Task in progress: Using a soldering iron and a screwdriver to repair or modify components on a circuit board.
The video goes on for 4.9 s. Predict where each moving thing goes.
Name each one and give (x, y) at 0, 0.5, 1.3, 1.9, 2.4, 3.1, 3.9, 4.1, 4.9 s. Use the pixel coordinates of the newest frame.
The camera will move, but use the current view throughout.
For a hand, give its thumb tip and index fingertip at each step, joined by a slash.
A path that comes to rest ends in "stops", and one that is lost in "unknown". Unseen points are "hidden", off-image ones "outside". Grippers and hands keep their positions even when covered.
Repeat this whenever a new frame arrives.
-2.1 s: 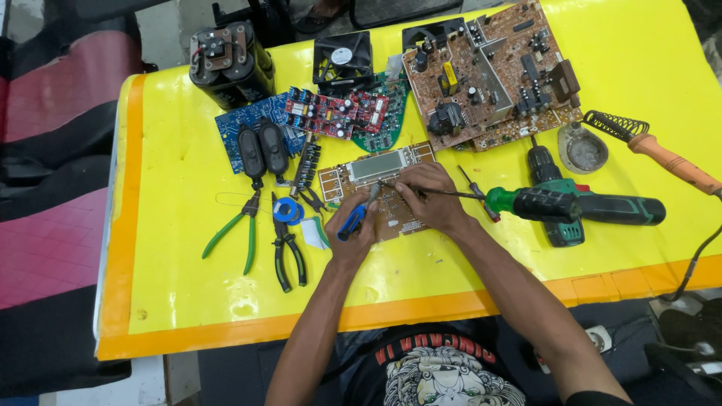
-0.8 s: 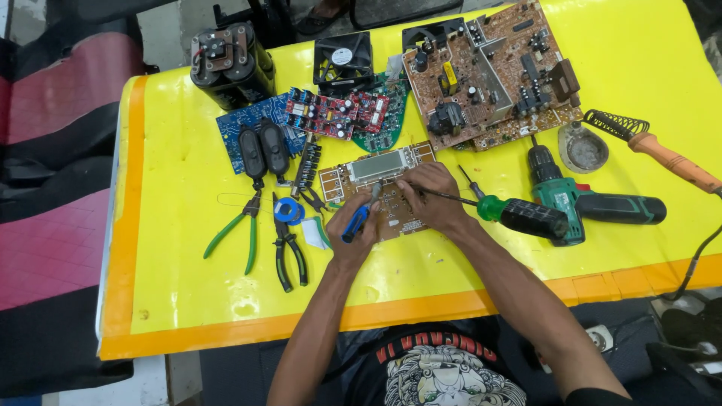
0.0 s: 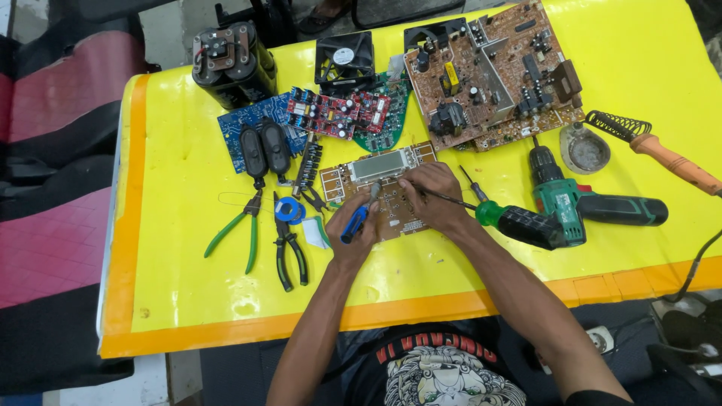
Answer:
large screwdriver with green and black handle: (487, 213) (492, 210) (487, 216) (483, 209) (468, 218) (479, 202) (476, 195) (481, 198) (482, 196)

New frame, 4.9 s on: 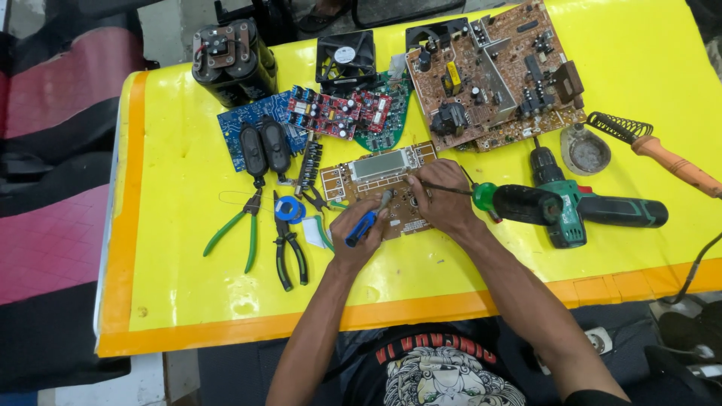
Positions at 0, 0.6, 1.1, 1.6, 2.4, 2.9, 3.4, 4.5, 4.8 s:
large screwdriver with green and black handle: (484, 196) (491, 182) (489, 189) (495, 186) (481, 179) (489, 171) (498, 191) (486, 188) (484, 189)
blue-handled utility knife: (368, 220) (364, 220) (360, 219) (350, 216) (339, 216) (344, 218) (345, 219) (335, 211) (326, 205)
left hand: (389, 209)/(381, 203) (386, 209)/(377, 202) (379, 206)/(371, 201) (368, 203)/(361, 197) (356, 202)/(349, 201) (362, 206)/(357, 203) (366, 207)/(359, 203) (352, 203)/(349, 201) (342, 198)/(349, 198)
right hand: (408, 178)/(417, 185) (406, 180)/(413, 189) (405, 178)/(409, 181) (401, 187)/(408, 197) (390, 194)/(397, 201) (393, 191)/(399, 200) (398, 188)/(404, 195) (395, 193)/(401, 201) (395, 194)/(401, 200)

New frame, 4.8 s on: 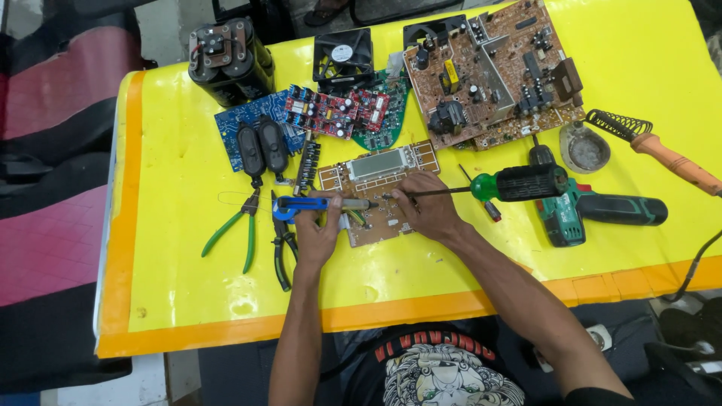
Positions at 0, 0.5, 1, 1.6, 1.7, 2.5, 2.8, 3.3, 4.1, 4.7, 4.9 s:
large screwdriver with green and black handle: (483, 187) (491, 191) (495, 187) (487, 188) (479, 173) (478, 164) (486, 151) (482, 149) (485, 166) (491, 175) (493, 179)
blue-handled utility knife: (324, 204) (326, 204) (339, 211) (347, 218) (348, 219) (354, 216) (361, 224) (363, 227) (371, 235) stops
left hand: (340, 197)/(347, 197) (344, 203)/(343, 225) (352, 207)/(355, 216) (365, 211)/(362, 214) (365, 212)/(363, 215) (370, 207)/(372, 202) (380, 213)/(376, 209) (382, 216)/(378, 212) (388, 221)/(381, 219) stops
right hand: (393, 192)/(399, 198) (396, 190)/(403, 197) (394, 189)/(400, 201) (403, 184)/(412, 196) (403, 184)/(413, 195) (411, 177)/(418, 187) (412, 179)/(419, 190) (412, 178)/(419, 189) (401, 182)/(408, 193) stops

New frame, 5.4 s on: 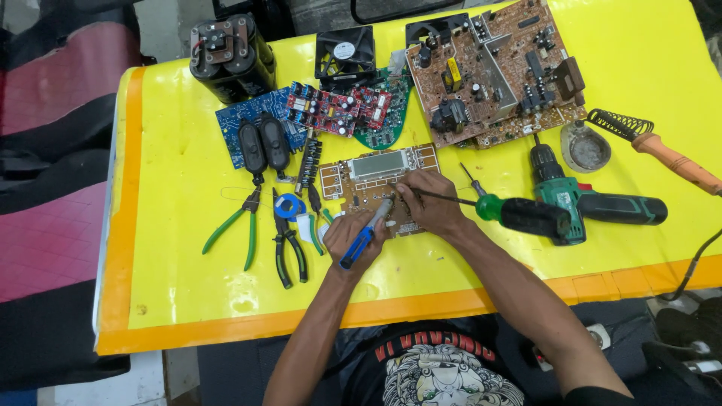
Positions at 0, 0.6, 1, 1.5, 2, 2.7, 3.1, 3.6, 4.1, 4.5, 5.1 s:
large screwdriver with green and black handle: (489, 208) (504, 205) (513, 178) (495, 190) (505, 187) (502, 199) (514, 164) (515, 158) (521, 160) (512, 149) (511, 156)
blue-handled utility knife: (365, 235) (354, 223) (347, 226) (348, 221) (350, 225) (355, 225) (359, 226) (356, 223) (357, 226) stops
left hand: (383, 219)/(375, 215) (370, 209)/(365, 209) (364, 209)/(360, 207) (364, 207)/(362, 208) (367, 209)/(363, 209) (372, 210)/(367, 211) (378, 212)/(371, 210) stops
right hand: (397, 184)/(401, 190) (401, 188)/(403, 196) (402, 189)/(407, 200) (397, 191)/(405, 204) (402, 180)/(405, 189) (404, 177)/(406, 185) (407, 176)/(410, 187) (415, 174)/(420, 187) (425, 165)/(429, 181) (420, 171)/(426, 186) (417, 172)/(420, 184)

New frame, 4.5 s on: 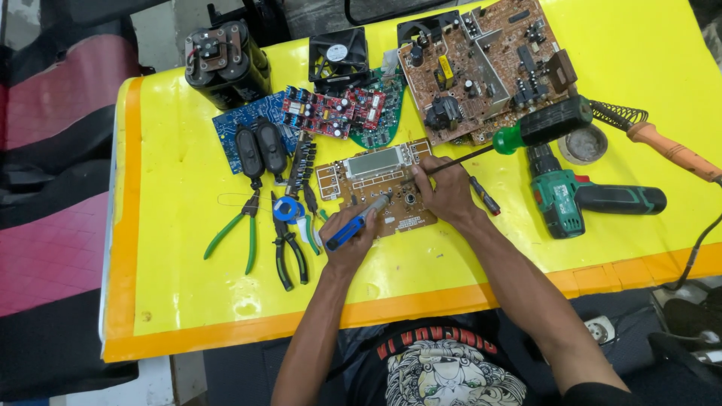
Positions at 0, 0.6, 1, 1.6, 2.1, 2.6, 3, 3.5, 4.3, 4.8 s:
large screwdriver with green and black handle: (507, 140) (506, 147) (498, 166) (484, 170) (498, 170) (497, 155) (499, 168) (498, 163) (469, 169) (483, 160)
blue-handled utility knife: (357, 223) (357, 225) (362, 227) (372, 235) (370, 234) (368, 231) (367, 234) (368, 233) (371, 231) (373, 228)
left hand: (375, 211)/(368, 210) (373, 212)/(369, 209) (382, 214)/(374, 211) (392, 223)/(383, 218) (390, 221)/(382, 216) (388, 220)/(381, 214) (389, 222)/(381, 216) (389, 220)/(382, 215) stops
right hand: (416, 166)/(423, 181) (413, 168)/(417, 180) (405, 173)/(409, 183) (395, 183)/(404, 192) (400, 180)/(407, 187) (401, 179)/(410, 189) (406, 175)/(412, 182) (410, 174)/(416, 181) (401, 178)/(412, 186) (411, 173)/(420, 183)

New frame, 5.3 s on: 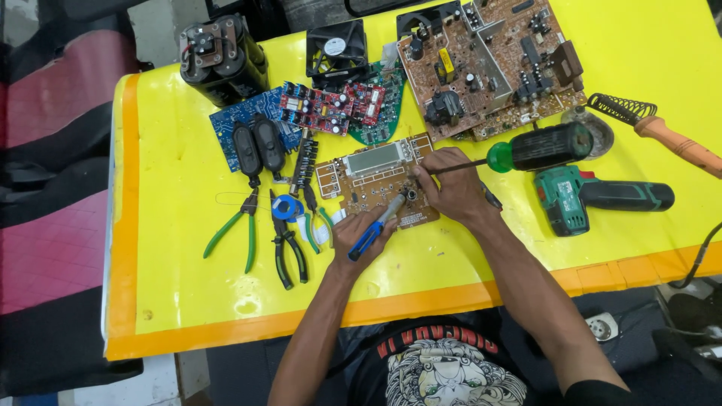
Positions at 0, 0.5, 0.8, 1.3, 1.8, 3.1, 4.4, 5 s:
large screwdriver with green and black handle: (499, 158) (516, 128) (501, 141) (508, 143) (503, 143) (480, 180) (483, 191) (488, 189)
blue-handled utility knife: (376, 228) (375, 228) (375, 226) (375, 228) (374, 228) (352, 232) (344, 227) (343, 225)
left hand: (397, 220)/(389, 209) (396, 219)/(387, 208) (396, 218)/(388, 207) (395, 219)/(387, 208) (396, 220)/(386, 209) (367, 216)/(362, 214) (357, 207)/(355, 209) (355, 205)/(353, 207)
right hand: (416, 167)/(423, 178) (422, 162)/(432, 176) (419, 161)/(429, 174) (418, 161)/(428, 172) (416, 164)/(424, 173) (388, 191)/(398, 196) stops

